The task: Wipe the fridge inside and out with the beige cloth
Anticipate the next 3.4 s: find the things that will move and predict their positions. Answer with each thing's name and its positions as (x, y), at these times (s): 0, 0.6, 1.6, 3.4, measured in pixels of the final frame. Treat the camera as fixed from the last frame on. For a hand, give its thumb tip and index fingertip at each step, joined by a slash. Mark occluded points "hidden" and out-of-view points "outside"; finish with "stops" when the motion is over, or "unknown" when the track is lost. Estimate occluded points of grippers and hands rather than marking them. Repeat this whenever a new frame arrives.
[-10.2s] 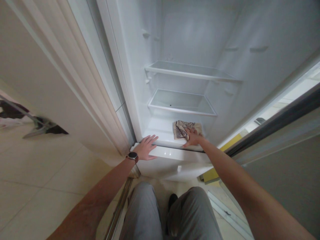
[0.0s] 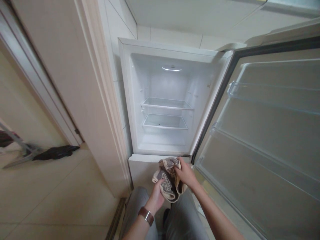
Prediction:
beige patterned cloth: (170, 179) (168, 180) (170, 200) (171, 125)
left hand: (167, 179)/(169, 175) (167, 179)/(170, 179) (164, 178)/(171, 184) (155, 156)/(159, 145)

